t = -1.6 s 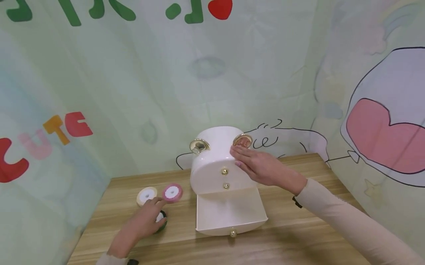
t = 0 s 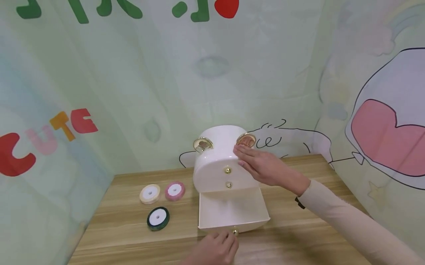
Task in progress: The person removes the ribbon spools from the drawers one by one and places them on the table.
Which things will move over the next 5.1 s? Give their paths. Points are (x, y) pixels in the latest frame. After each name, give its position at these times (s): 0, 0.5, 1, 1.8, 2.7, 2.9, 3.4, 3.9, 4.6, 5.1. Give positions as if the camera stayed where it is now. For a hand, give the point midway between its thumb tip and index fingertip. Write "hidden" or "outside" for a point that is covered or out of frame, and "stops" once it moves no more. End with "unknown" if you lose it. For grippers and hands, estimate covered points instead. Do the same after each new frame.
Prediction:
white bottom drawer with gold knob: (234, 212) (233, 211) (233, 211) (232, 210) (231, 207) (231, 204) (230, 200) (229, 197) (228, 194) hidden
left hand: (228, 240) (227, 234) (229, 233) (228, 230) (228, 221) (227, 217) (223, 208) (223, 201) (223, 196) unknown

